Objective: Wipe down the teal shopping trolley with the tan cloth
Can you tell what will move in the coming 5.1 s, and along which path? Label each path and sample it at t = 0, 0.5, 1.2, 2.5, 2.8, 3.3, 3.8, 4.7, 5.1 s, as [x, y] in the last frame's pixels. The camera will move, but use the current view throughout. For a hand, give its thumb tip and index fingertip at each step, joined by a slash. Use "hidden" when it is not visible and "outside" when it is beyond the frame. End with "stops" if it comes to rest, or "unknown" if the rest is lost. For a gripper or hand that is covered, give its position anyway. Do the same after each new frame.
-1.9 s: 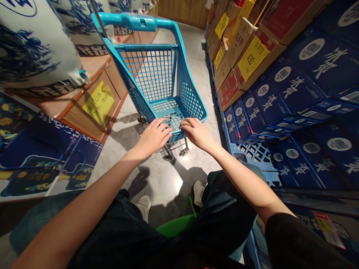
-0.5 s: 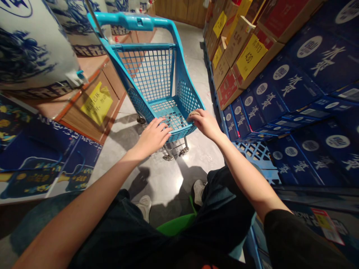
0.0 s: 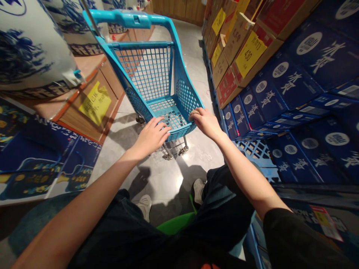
small tan cloth: [194, 114] [193, 113] [181, 124] [194, 114] [180, 123] [181, 123] [179, 124] [188, 118] [193, 114]
right hand: [195, 120]/[188, 121] [195, 120]/[188, 120] [188, 127]/[178, 127] [197, 120]/[189, 120] [188, 128]/[178, 127] [188, 128]/[178, 127] [187, 129]/[176, 127] [192, 124]/[183, 123] [196, 120]/[187, 120]

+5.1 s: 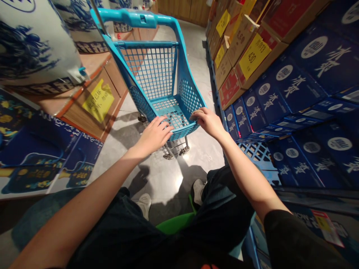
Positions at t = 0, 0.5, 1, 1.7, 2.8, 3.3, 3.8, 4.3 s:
small tan cloth: [195, 114] [193, 115] [195, 114] [190, 119] [190, 118] [185, 122] [186, 121] [194, 117]
right hand: [199, 120]/[189, 120] [195, 123]/[186, 122] [198, 121]/[189, 121] [194, 125]/[185, 124] [195, 124]/[187, 123] [193, 125]/[183, 124] [192, 125]/[184, 125] [197, 122]/[189, 122]

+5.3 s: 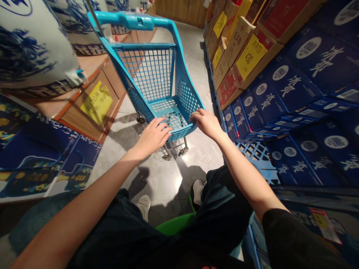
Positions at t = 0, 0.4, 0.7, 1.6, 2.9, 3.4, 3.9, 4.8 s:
small tan cloth: [194, 115] [192, 115] [182, 123] [192, 116] [181, 123] [180, 124] [184, 121] [194, 114]
right hand: [198, 121]/[189, 121] [196, 123]/[186, 122] [188, 128]/[178, 126] [196, 122]/[187, 121] [188, 129]/[178, 127] [186, 129]/[176, 128] [190, 127]/[180, 126] [195, 121]/[187, 121]

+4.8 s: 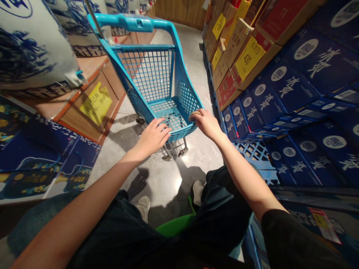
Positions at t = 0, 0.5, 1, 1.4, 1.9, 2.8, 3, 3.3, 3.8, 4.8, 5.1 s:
small tan cloth: [194, 115] [191, 117] [183, 122] [182, 124] [188, 120] [194, 118] [193, 119] [187, 122] [181, 125] [184, 124] [190, 120]
right hand: [195, 122]/[186, 121] [195, 124]/[185, 124] [191, 127]/[180, 126] [187, 128]/[179, 128] [191, 125]/[184, 125] [197, 123]/[189, 122] [196, 124]/[188, 122] [193, 126]/[183, 124] [187, 129]/[178, 127] [188, 129]/[181, 128] [193, 125]/[185, 125]

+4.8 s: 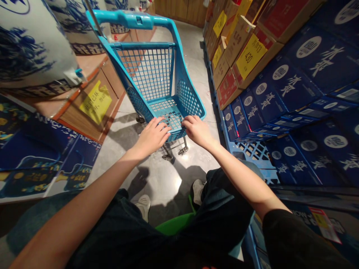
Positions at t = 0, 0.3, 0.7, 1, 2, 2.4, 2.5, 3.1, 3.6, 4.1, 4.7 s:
small tan cloth: [185, 123] [190, 119] [181, 125] [193, 118] [193, 117] [182, 124] [189, 120] [193, 118] [189, 119] [185, 122] [190, 119]
right hand: [188, 128]/[181, 127] [193, 124]/[185, 124] [187, 130]/[177, 128] [197, 122]/[189, 121] [196, 123]/[188, 122] [189, 128]/[178, 126] [194, 124]/[185, 124] [196, 123]/[188, 123] [195, 124]/[185, 123] [191, 126]/[182, 126] [194, 123]/[186, 123]

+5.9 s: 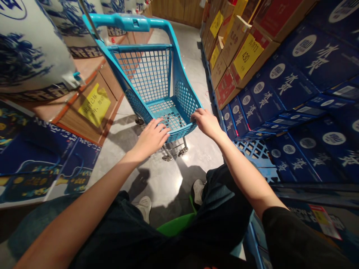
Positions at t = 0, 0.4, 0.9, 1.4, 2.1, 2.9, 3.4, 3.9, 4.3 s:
small tan cloth: [194, 117] [181, 125] [179, 126] [183, 124] [183, 123] [192, 118] [193, 118] [190, 119] [181, 124]
right hand: [196, 120]/[189, 121] [186, 127]/[178, 127] [183, 130]/[174, 129] [188, 126]/[179, 123] [187, 125]/[182, 127] [194, 122]/[188, 122] [194, 121]/[189, 121] [191, 122]/[186, 122] [185, 128]/[178, 128]

